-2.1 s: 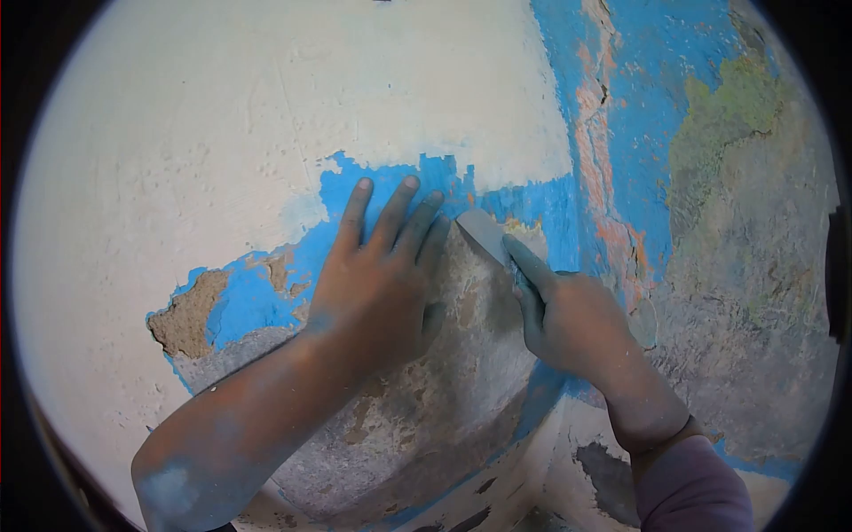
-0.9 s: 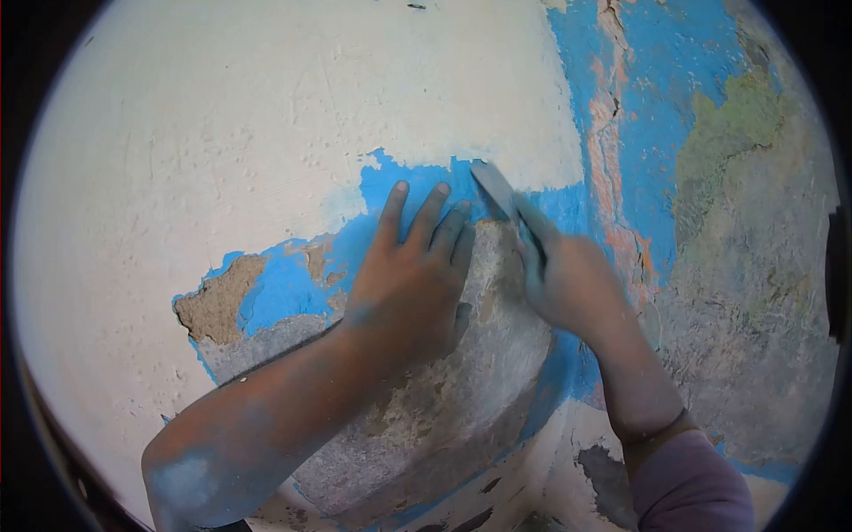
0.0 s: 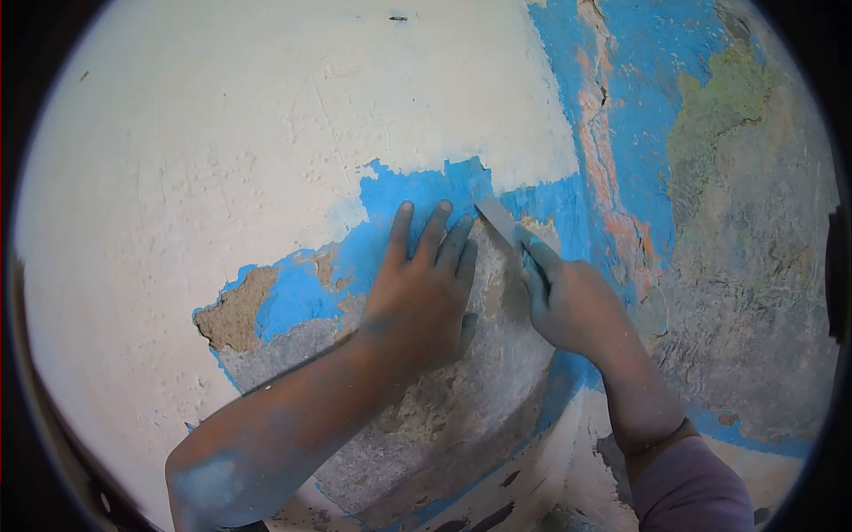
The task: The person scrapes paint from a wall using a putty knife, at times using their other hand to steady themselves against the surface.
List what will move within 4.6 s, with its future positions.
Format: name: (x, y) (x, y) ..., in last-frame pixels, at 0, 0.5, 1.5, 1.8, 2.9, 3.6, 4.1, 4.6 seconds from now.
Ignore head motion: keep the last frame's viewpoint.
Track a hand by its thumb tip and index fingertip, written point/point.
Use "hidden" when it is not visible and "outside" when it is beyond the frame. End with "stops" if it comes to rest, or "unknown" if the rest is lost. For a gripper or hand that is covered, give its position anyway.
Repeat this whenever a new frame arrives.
putty knife with teal handle: (515, 239) (524, 261) (504, 293) (499, 278) (511, 259) (513, 264) (521, 244) (527, 274)
left hand: (466, 312)/(462, 242) (509, 366)/(510, 297) (532, 308)/(521, 310) (517, 291)/(511, 294) (516, 261)/(523, 280) (516, 265)/(525, 287) (525, 254)/(533, 275) (530, 278)/(540, 291)
right hand: (530, 266)/(528, 234) (534, 277)/(514, 258) (552, 175)/(554, 165) (514, 111)/(523, 76) (521, 158)/(526, 117) (528, 180)/(540, 137) stops

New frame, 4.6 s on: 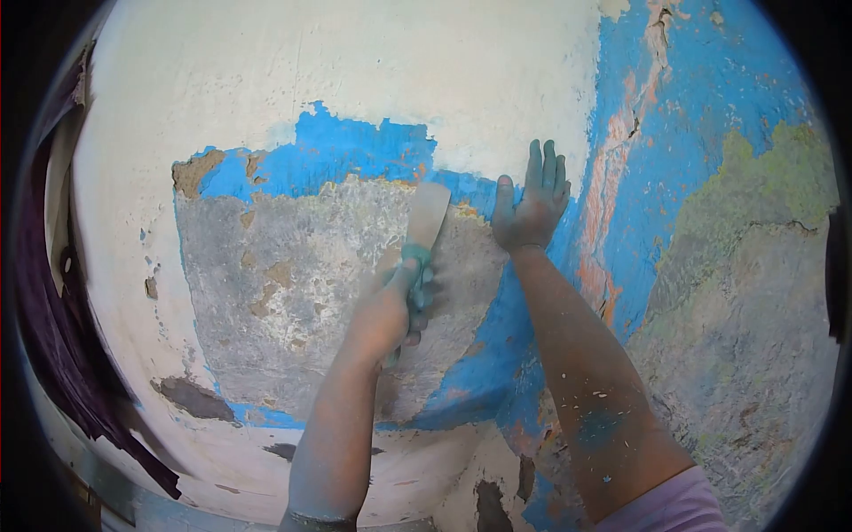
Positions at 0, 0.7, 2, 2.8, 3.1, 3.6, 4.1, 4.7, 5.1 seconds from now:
putty knife with teal handle: (418, 250) (423, 233) (413, 230) (418, 222) (418, 221) (405, 231) (400, 236) (412, 202) (409, 203)
left hand: (414, 254)/(428, 276) (420, 245)/(434, 266) (401, 284)/(396, 222) (407, 273)/(395, 219) (416, 264)/(400, 215) (385, 281)/(386, 233) (388, 281)/(386, 254) (400, 257)/(398, 252) (398, 256)/(393, 246)
right hand: (501, 181)/(536, 143) (502, 181)/(536, 143) (501, 181)/(535, 143) (477, 206)/(502, 156) stops

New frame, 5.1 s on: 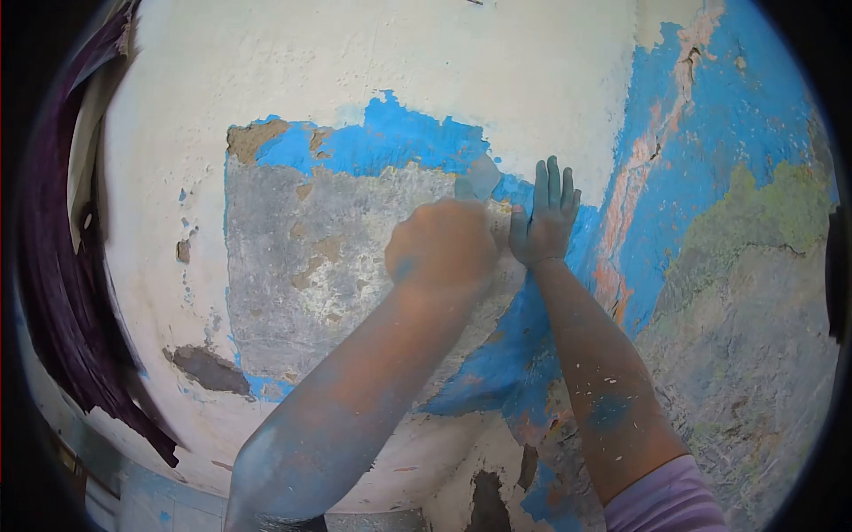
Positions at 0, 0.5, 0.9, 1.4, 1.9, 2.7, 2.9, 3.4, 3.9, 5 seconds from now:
putty knife with teal handle: (470, 194) (465, 202) (467, 204) (465, 201) (467, 199) (476, 192) (476, 209) (467, 215) (475, 212) (463, 213)
left hand: (458, 240)/(450, 231) (460, 236)/(450, 232) (451, 239)/(441, 215) (452, 233)/(440, 201) (457, 233)/(442, 223) (466, 230)/(452, 215) (462, 244)/(451, 217) (455, 249)/(447, 211) (463, 249)/(453, 207) (458, 246)/(443, 214)

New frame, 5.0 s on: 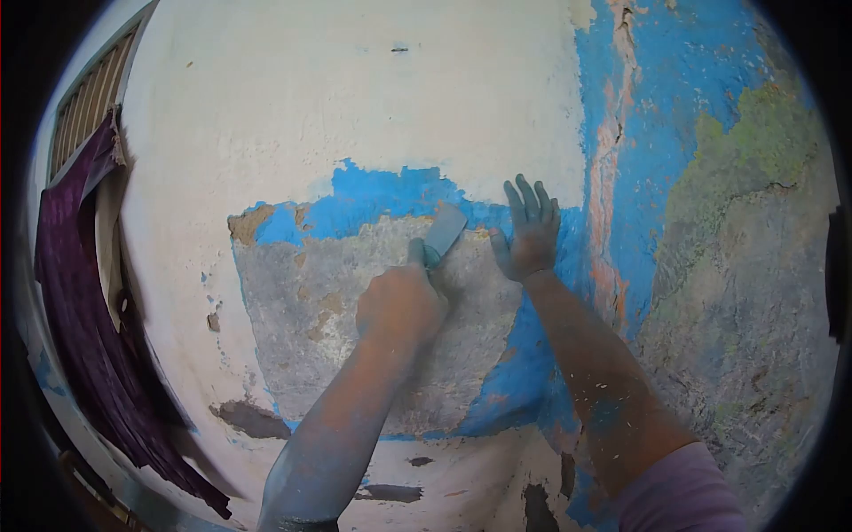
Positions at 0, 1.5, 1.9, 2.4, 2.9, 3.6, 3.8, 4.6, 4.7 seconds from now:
putty knife with teal handle: (431, 251) (457, 246) (463, 250) (461, 240) (445, 238) (461, 232) (465, 222) stops
left hand: (431, 282)/(417, 255) (455, 275)/(442, 256) (462, 269)/(471, 276) (461, 257)/(473, 265) (394, 198)/(409, 150) (430, 209)/(442, 159) (440, 204)/(452, 155) (459, 205)/(465, 148) (461, 204)/(466, 146)
right hand: (493, 230)/(507, 184) (493, 228)/(508, 184) (489, 231)/(510, 191) (454, 243)/(454, 243) (436, 253)/(459, 233) (451, 253)/(472, 235) (457, 248)/(476, 230) (466, 254)/(480, 223) (468, 253)/(482, 224)

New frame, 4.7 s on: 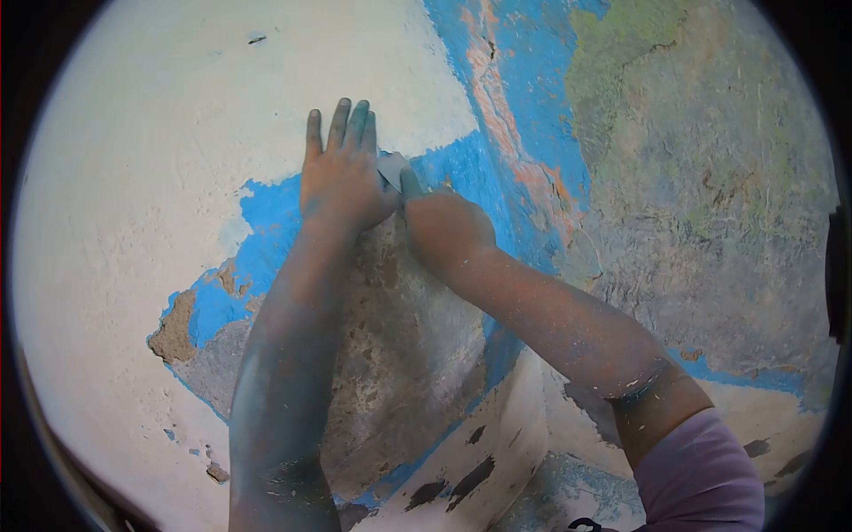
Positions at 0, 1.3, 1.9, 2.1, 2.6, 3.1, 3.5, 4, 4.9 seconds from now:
putty knife with teal handle: (402, 184) (411, 198) (406, 176) (407, 192) (414, 177) (425, 191) (420, 193) (416, 179) (416, 193)
left hand: (386, 171)/(364, 112) (390, 177)/(366, 112) (385, 203)/(365, 137) (383, 212)/(364, 146) (390, 205)/(375, 140) (397, 215)/(389, 153) (393, 212)/(380, 149) (396, 214)/(387, 151) (399, 205)/(407, 176)
right hand: (422, 214)/(415, 181) (423, 230)/(421, 196) (409, 206)/(421, 186) (411, 210)/(423, 194) (427, 211)/(424, 170) (445, 224)/(435, 181) (434, 210)/(429, 179) (423, 204)/(423, 165) (437, 219)/(427, 185)

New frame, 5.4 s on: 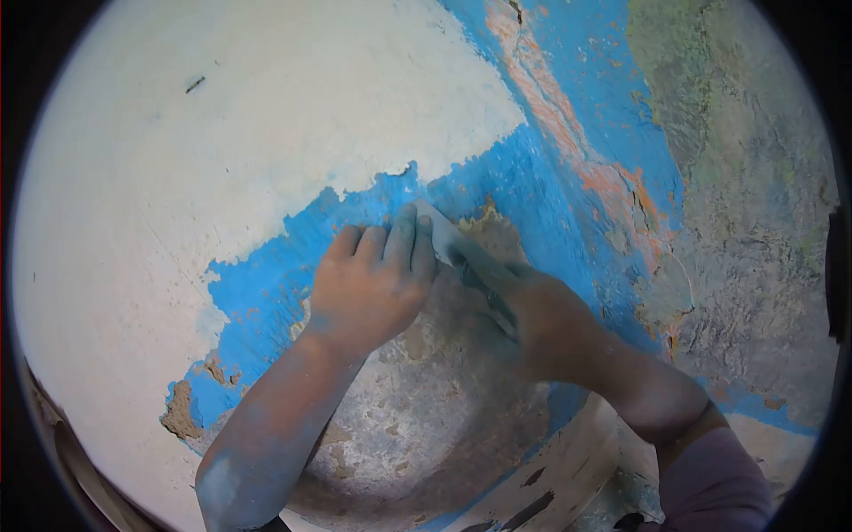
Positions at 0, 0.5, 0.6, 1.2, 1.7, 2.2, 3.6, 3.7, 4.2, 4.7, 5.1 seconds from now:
putty knife with teal handle: (455, 254) (465, 234) (473, 242) (462, 234) (477, 243) (469, 225) (488, 236) (481, 217) (478, 214) (480, 223) (473, 214)
left hand: (418, 258)/(420, 221) (423, 236)/(421, 179) (431, 240)/(431, 197) (427, 235)/(427, 190) (449, 258)/(455, 206) (449, 247)/(455, 203) (465, 254)/(480, 209) (462, 239)/(475, 192) (460, 238)/(473, 192) (466, 244)/(475, 195) (459, 237)/(466, 188)
right hand: (484, 307)/(467, 240) (494, 299)/(478, 236) (496, 302)/(480, 238) (505, 298)/(483, 239) (502, 295)/(485, 239) (498, 278)/(482, 217) (499, 292)/(502, 235) (490, 281)/(494, 221) (497, 288)/(500, 225) (496, 286)/(498, 225) (487, 277)/(489, 221)

